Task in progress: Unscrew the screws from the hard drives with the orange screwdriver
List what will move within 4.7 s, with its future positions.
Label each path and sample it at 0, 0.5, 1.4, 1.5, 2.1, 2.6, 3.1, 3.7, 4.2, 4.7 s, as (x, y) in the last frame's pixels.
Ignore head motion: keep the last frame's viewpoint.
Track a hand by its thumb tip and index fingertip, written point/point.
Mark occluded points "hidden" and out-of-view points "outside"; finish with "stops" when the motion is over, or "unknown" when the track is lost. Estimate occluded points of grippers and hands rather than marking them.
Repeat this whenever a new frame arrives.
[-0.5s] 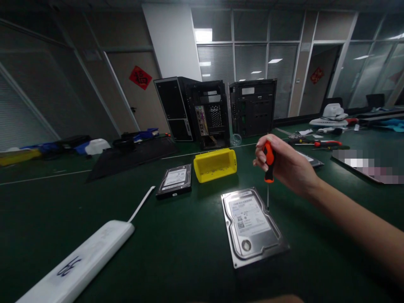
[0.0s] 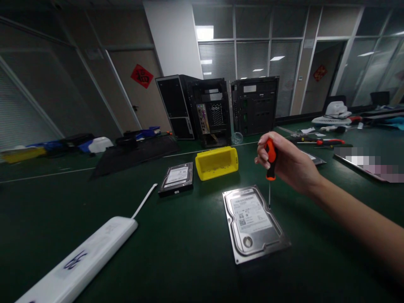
right hand: (273, 140)/(262, 146) (273, 138)/(261, 145) (270, 141)/(257, 142) (266, 145)/(259, 144) (270, 138)/(258, 145) (263, 149)/(263, 151) (263, 148)/(262, 148) (263, 148)/(261, 145) (272, 138)/(259, 140) (272, 135)/(255, 134)

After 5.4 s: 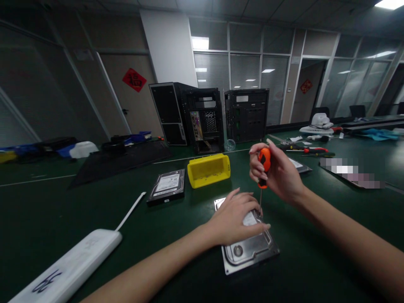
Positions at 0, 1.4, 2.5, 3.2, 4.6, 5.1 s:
right hand: (267, 144)/(255, 155) (259, 152)/(255, 160) (268, 149)/(257, 160) (260, 153)/(259, 161) (268, 149)/(257, 164) (257, 157)/(258, 165)

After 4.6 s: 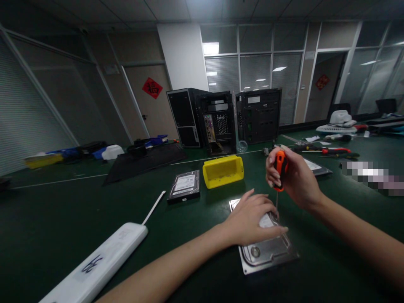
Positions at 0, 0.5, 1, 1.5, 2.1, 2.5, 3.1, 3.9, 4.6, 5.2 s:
right hand: (285, 148)/(274, 164) (274, 156)/(275, 164) (275, 154)/(271, 162) (274, 155)/(274, 169) (276, 154)/(275, 168) (274, 155)/(274, 168) (276, 155)/(268, 157) (279, 153)/(267, 154) (282, 151)/(264, 153) (272, 159)/(271, 155)

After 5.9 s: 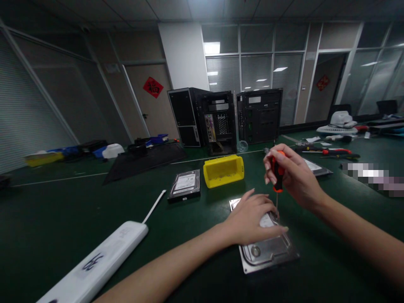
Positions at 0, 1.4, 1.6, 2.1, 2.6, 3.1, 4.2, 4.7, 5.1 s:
right hand: (275, 155)/(271, 159) (282, 151)/(266, 153) (278, 153)/(267, 155) (276, 155)/(270, 154) (276, 154)/(270, 157) (282, 151)/(268, 156) (270, 159)/(269, 156) (275, 156)/(272, 161) (281, 154)/(268, 162)

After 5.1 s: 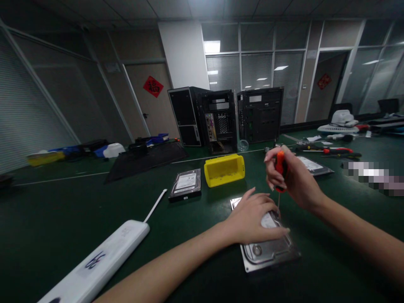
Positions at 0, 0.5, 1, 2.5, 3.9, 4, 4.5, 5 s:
right hand: (282, 152)/(270, 161) (276, 156)/(276, 161) (282, 151)/(267, 160) (280, 150)/(265, 150) (284, 146)/(268, 152) (282, 148)/(269, 155) (282, 148)/(270, 154) (272, 157)/(275, 161)

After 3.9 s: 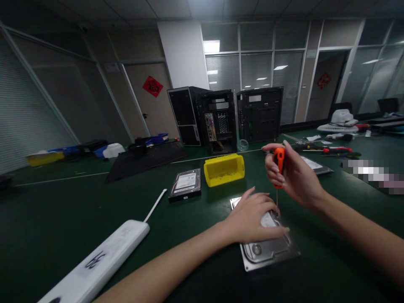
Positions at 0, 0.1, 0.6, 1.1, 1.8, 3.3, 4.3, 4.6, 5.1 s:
left hand: (292, 237)/(281, 221) (292, 237)/(281, 220) (293, 237)/(281, 221) (293, 237)/(282, 221) (255, 181)/(261, 182) (231, 174)/(233, 170) (233, 171)/(234, 171) (234, 176)/(237, 173) (247, 239)/(253, 233)
right hand: (283, 145)/(267, 152) (281, 148)/(269, 155) (282, 147)/(270, 154) (271, 156)/(274, 160) (276, 151)/(275, 159) (279, 149)/(272, 157) stops

